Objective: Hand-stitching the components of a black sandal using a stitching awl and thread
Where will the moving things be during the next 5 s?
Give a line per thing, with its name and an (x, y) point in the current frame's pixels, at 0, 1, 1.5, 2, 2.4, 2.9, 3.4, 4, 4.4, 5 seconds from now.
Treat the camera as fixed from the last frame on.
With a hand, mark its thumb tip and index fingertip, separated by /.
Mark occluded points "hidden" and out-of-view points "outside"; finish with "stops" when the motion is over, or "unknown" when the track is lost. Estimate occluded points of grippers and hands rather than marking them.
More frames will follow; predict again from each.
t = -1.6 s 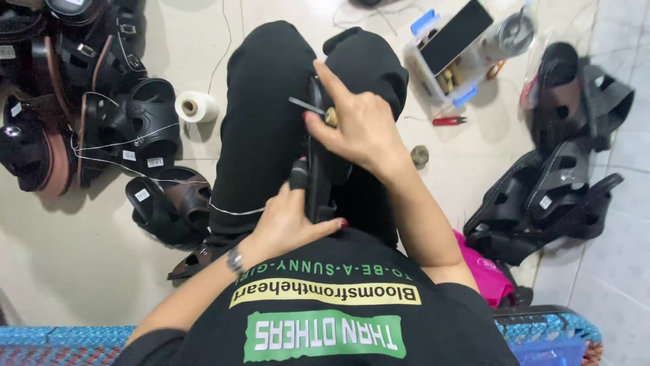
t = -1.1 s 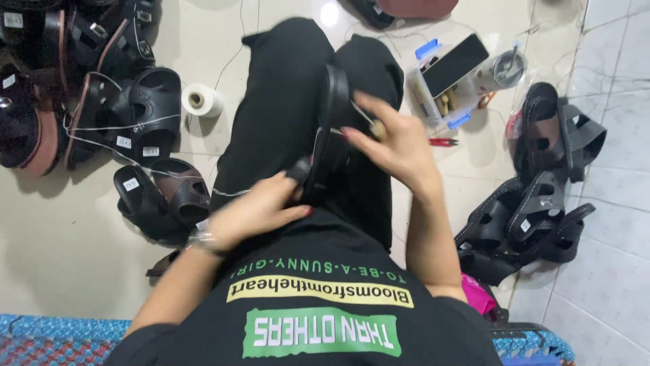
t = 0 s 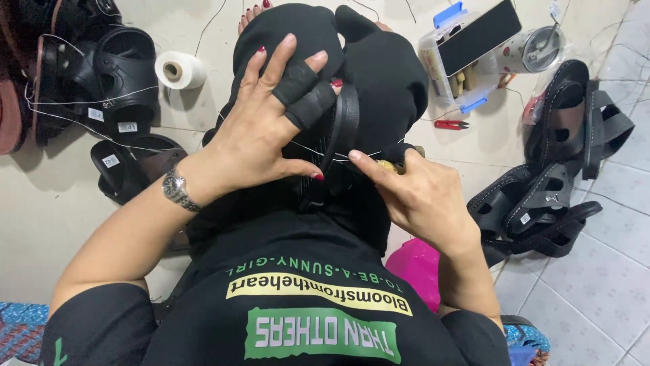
black sandal: (335, 144) (319, 135) (331, 119) (317, 132) (323, 126) (320, 125) (320, 146) stops
wooden-handled stitching awl: (382, 165) (356, 157) (351, 147) (409, 185) (371, 183) (372, 188) outside (434, 168) (433, 112) (400, 147)
white thread: (310, 150) (310, 150) (295, 159) (293, 144) (316, 159) (302, 154) (325, 152) (337, 180) (312, 159) (300, 171)
left hand: (313, 174)/(335, 90) (302, 170)/(292, 116) (318, 164)/(310, 150) (299, 177)/(270, 108) (332, 174)/(311, 118) (312, 175)/(304, 126) (133, 98)/(112, 105) (324, 177)/(312, 157) (240, 219)/(224, 215) unknown
right hand: (379, 179)/(353, 152) (351, 167)/(340, 145) (353, 154)/(349, 140) (365, 197)/(394, 152) (341, 185)/(348, 163) (379, 179)/(358, 162) (645, 217)/outside (441, 165)/(435, 167) (438, 100)/(439, 98) (405, 174)/(381, 143)

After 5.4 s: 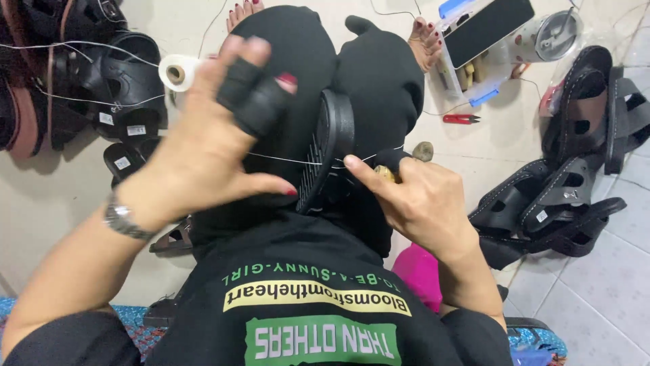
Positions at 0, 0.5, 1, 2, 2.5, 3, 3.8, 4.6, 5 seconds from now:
black sandal: (329, 150) (345, 147) (338, 127) (347, 134) (328, 148) (328, 148) (343, 150) (345, 139) (348, 139)
wooden-handled stitching awl: (382, 173) (372, 178) (350, 156) (386, 182) (597, 199) (466, 156) (401, 175) (411, 165) (379, 161)
white thread: (300, 162) (300, 162) (299, 148) (339, 157) (332, 160) (368, 164) (330, 161) (316, 164) (332, 159)
left hand: (279, 186)/(286, 85) (327, 185)/(341, 117) (294, 171)/(311, 154) (310, 178)/(298, 124) (160, 113)/(120, 99) (330, 180)/(321, 144) (330, 183)/(343, 87) (288, 187)/(295, 177) (344, 179)/(328, 161)
right hand: (377, 178)/(351, 158) (375, 181)/(346, 162) (359, 156)/(355, 145) (374, 181)/(370, 168) (562, 179)/(593, 165) (434, 164)/(422, 168) (391, 181)/(367, 158) (497, 149)/(506, 133) (383, 170)/(368, 155)

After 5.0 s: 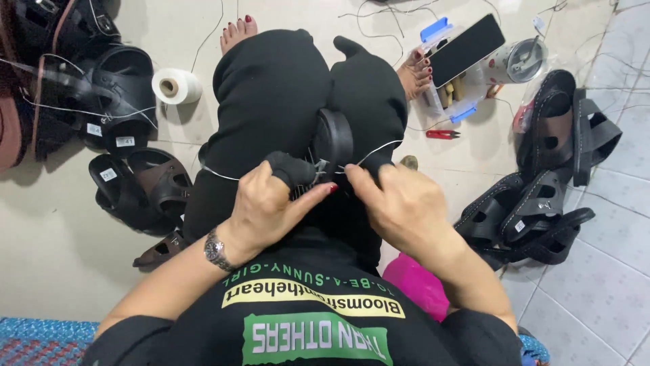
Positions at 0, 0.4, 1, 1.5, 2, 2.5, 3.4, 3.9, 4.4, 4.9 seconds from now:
wooden-handled stitching awl: (360, 174) (423, 201) (493, 193) (409, 206) (406, 164) (334, 181) (371, 166) (360, 164) (361, 183) (364, 181)
white thread: (317, 173) (319, 171) (324, 166) (324, 183) (313, 201) (256, 176) (303, 163) stops
left hand: (329, 192)/(313, 176) (294, 199)/(271, 141) (210, 139)/(182, 133) (291, 235)/(297, 225) (299, 238)/(269, 248) (317, 185)/(305, 186) (314, 176)/(325, 102) (318, 180)/(323, 108) (319, 172)/(323, 113) (312, 178)/(320, 111)
right hand: (366, 181)/(351, 168) (391, 213)/(398, 173) (482, 150)/(473, 156) (382, 203)/(377, 198) (377, 144)/(395, 128) (317, 167)/(333, 109) (369, 167)/(342, 150) (361, 178)/(334, 154) (371, 194)/(334, 158) (372, 187)/(342, 163)

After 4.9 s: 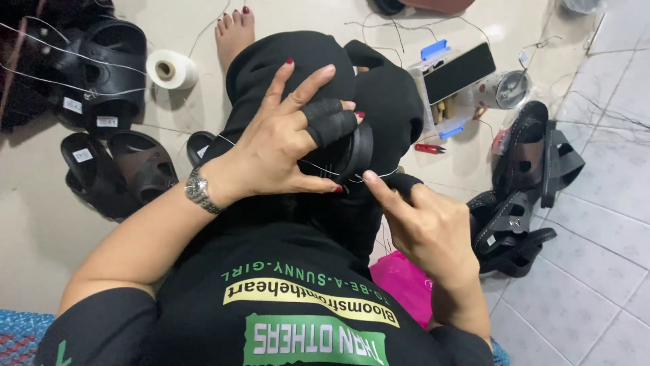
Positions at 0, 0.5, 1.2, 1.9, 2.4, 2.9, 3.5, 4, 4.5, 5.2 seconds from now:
black sandal: (354, 155) (349, 153) (342, 151) (342, 151) (351, 143) (349, 153) stops
wooden-handled stitching awl: (392, 191) (387, 189) (369, 179) (415, 233) (404, 228) (599, 248) (633, 257) (447, 188) (367, 164) (393, 191)
white thread: (325, 170) (325, 170) (338, 170) (322, 175) (364, 191) (350, 175) (360, 172) (370, 179) (253, 188) (318, 166)
left hand: (331, 183)/(354, 118) (328, 183)/(349, 117) (312, 187)/(327, 172) (314, 189)/(298, 134) (351, 185)/(361, 144) (202, 102)/(186, 86) (247, 132)/(241, 106) (341, 186)/(324, 168) (323, 201)/(298, 199) (165, 102)/(114, 99)
right hand: (391, 197)/(369, 171) (385, 193)/(359, 165) (368, 179)/(369, 168) (376, 236)/(394, 191) (400, 227)/(382, 215) (582, 221)/(589, 216) (618, 220)/(649, 222) (441, 192)/(425, 196) (332, 160)/(374, 138) (385, 198)/(371, 173)

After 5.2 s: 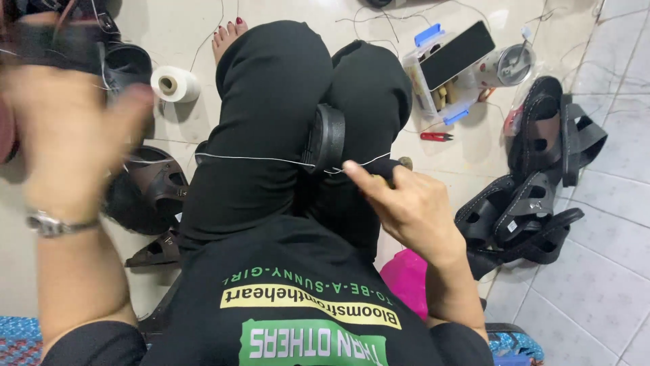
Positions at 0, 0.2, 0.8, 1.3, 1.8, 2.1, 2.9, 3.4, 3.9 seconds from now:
black sandal: (325, 142) (325, 142) (317, 141) (317, 143) (328, 149) (318, 146) (320, 156) stops
wooden-handled stitching awl: (378, 179) (372, 177) (342, 159) (336, 172) (377, 218) (349, 209) (532, 238) (375, 206) (399, 167)
white thread: (284, 161) (284, 161) (284, 161) (302, 160) (332, 180) (311, 184) (313, 172) (319, 180) (314, 191)
left hand: (148, 109)/(100, 110) (300, 195)/(306, 103) (308, 176)/(311, 117) (292, 179)/(295, 160) (310, 182)/(302, 134) (310, 175)/(301, 153) (191, 135)/(165, 130) (285, 212)/(256, 225) (268, 251)/(228, 258)
right hand: (373, 187)/(352, 162) (362, 185)/(340, 162) (343, 176)/(321, 148) (338, 178)/(330, 166) (361, 220)/(358, 184) (326, 221)/(328, 219) (511, 198)/(516, 195) (355, 203)/(352, 189) (380, 162)/(379, 171)

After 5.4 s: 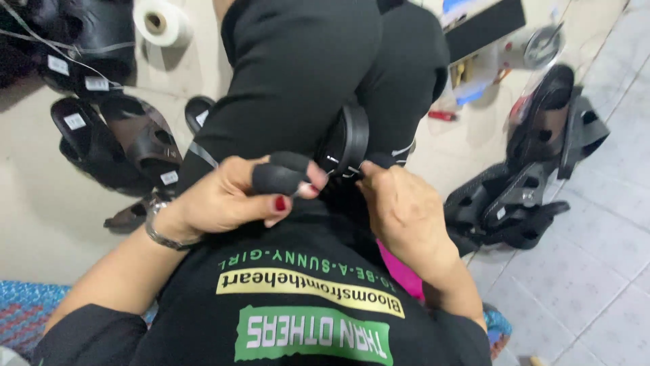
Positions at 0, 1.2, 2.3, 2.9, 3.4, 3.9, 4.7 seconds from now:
wooden-handled stitching awl: (368, 177) (412, 215) (598, 244) (427, 191) (454, 159) (388, 182) (362, 180)
white thread: (330, 169) (321, 172) (337, 181) (349, 187) (301, 169) (321, 176) (326, 171)
left hand: (290, 209)/(307, 197) (282, 168)/(270, 132) (153, 96)/(118, 93) (333, 197)/(324, 164) (127, 138)/(122, 125) (325, 188)/(335, 138) (315, 191)/(325, 170)
right hand: (364, 186)/(365, 170) (365, 224)/(373, 201) (598, 213)/(608, 219) (413, 198)/(397, 203) (426, 162)/(442, 133) (384, 190)/(356, 166) (362, 185)/(360, 173)

